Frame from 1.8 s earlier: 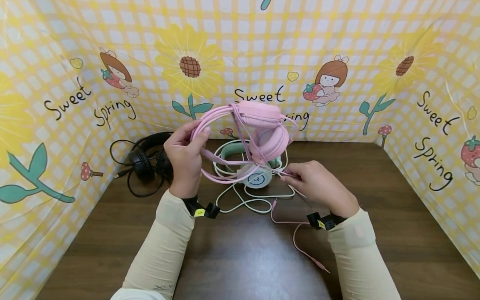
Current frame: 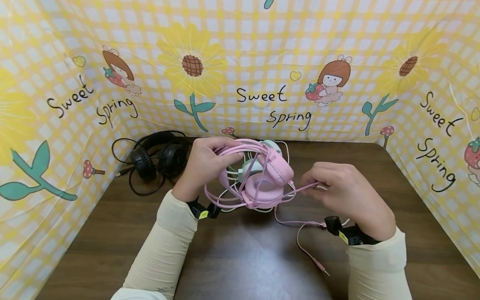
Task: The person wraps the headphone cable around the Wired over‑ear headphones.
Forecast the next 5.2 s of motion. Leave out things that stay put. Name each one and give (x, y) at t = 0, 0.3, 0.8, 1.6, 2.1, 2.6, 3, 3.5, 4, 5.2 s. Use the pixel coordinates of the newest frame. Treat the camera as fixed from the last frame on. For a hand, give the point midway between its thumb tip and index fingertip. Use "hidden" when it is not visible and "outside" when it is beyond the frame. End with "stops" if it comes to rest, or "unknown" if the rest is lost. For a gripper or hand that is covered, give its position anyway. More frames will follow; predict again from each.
pink wired over-ear headphones: (257, 175) (259, 181) (264, 198) (267, 206) (269, 208) (273, 210) (274, 211) (275, 210) (276, 210) (281, 180)
left hand: (234, 151) (240, 156) (248, 168) (251, 180) (252, 186) (245, 187) (239, 186) (238, 182) (233, 177) (221, 147)
right hand: (293, 190) (300, 191) (293, 189) (297, 188) (296, 188) (288, 187) (281, 182) (278, 179) (277, 176) unknown

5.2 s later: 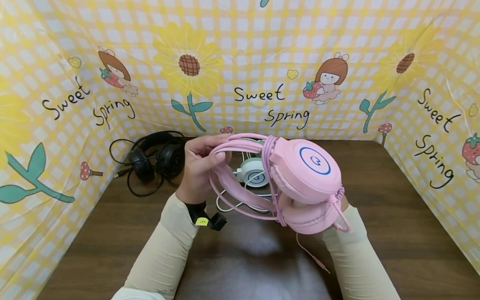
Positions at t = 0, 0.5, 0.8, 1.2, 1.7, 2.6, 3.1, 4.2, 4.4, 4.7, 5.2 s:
pink wired over-ear headphones: (279, 179) (275, 164) (271, 156) (266, 147) (250, 133) (243, 132) (247, 135) (253, 147) (255, 151) (253, 153) (257, 157)
left hand: (218, 147) (211, 138) (209, 134) (205, 129) (184, 122) (184, 121) (193, 122) (210, 128) (214, 131) (217, 133) (222, 137)

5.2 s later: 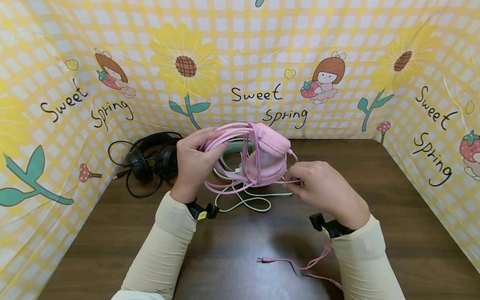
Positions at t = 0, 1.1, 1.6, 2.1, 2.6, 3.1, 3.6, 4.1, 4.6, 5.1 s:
pink wired over-ear headphones: (253, 157) (257, 177) (260, 187) (263, 194) (265, 201) (265, 206) (266, 209) (268, 214) (270, 219) (272, 222)
left hand: (218, 138) (238, 157) (244, 166) (245, 171) (248, 180) (249, 185) (245, 190) (238, 190) (235, 190) (228, 190)
right hand: (277, 185) (283, 195) (282, 191) (281, 191) (283, 190) (285, 190) (286, 189) (291, 183) (287, 181) (284, 181)

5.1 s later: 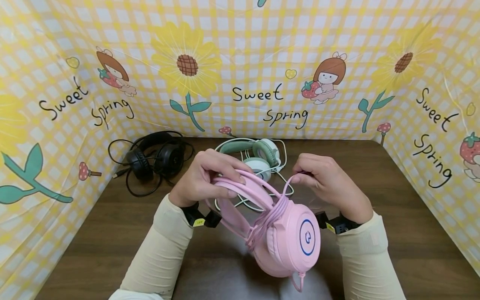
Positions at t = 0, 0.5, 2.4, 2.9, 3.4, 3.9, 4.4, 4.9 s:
pink wired over-ear headphones: (273, 222) (276, 221) (278, 179) (271, 162) (258, 143) (252, 137) (250, 136) (246, 133)
left hand: (230, 189) (231, 185) (212, 147) (204, 137) (188, 130) (186, 127) stops

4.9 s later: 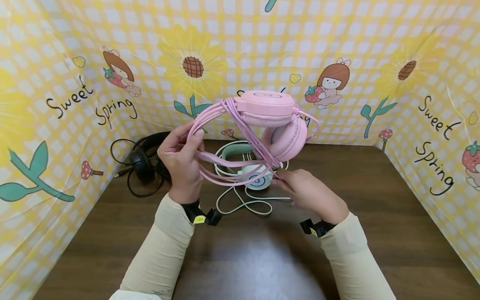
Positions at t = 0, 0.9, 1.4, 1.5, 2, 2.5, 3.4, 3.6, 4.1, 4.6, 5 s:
pink wired over-ear headphones: (251, 136) (249, 138) (249, 139) (248, 140) (251, 144) (254, 150) (261, 161) (263, 164) (264, 169) (265, 177) (264, 187)
left hand: (192, 126) (199, 127) (200, 128) (201, 128) (208, 130) (214, 133) (229, 142) (233, 144) (238, 148) (244, 152) (247, 157)
right hand: (266, 185) (269, 185) (270, 186) (270, 184) (271, 182) (274, 184) (276, 188) (276, 189) (275, 190) (272, 189) (266, 187)

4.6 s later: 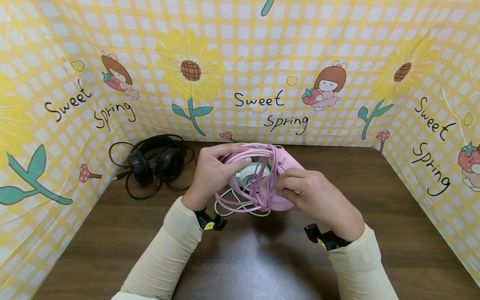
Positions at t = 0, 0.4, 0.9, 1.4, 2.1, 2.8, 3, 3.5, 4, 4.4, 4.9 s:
pink wired over-ear headphones: (262, 178) (261, 188) (259, 195) (257, 201) (252, 201) (249, 204) (250, 206) (251, 206) (256, 204) (264, 202) (278, 197)
left hand: (241, 154) (244, 158) (244, 165) (245, 173) (242, 176) (241, 176) (244, 173) (243, 165) (245, 160) (237, 159) (231, 156)
right hand: (269, 190) (263, 188) (263, 174) (255, 182) (251, 185) (252, 187) (253, 187) (257, 184) (262, 185) (273, 182) (287, 180)

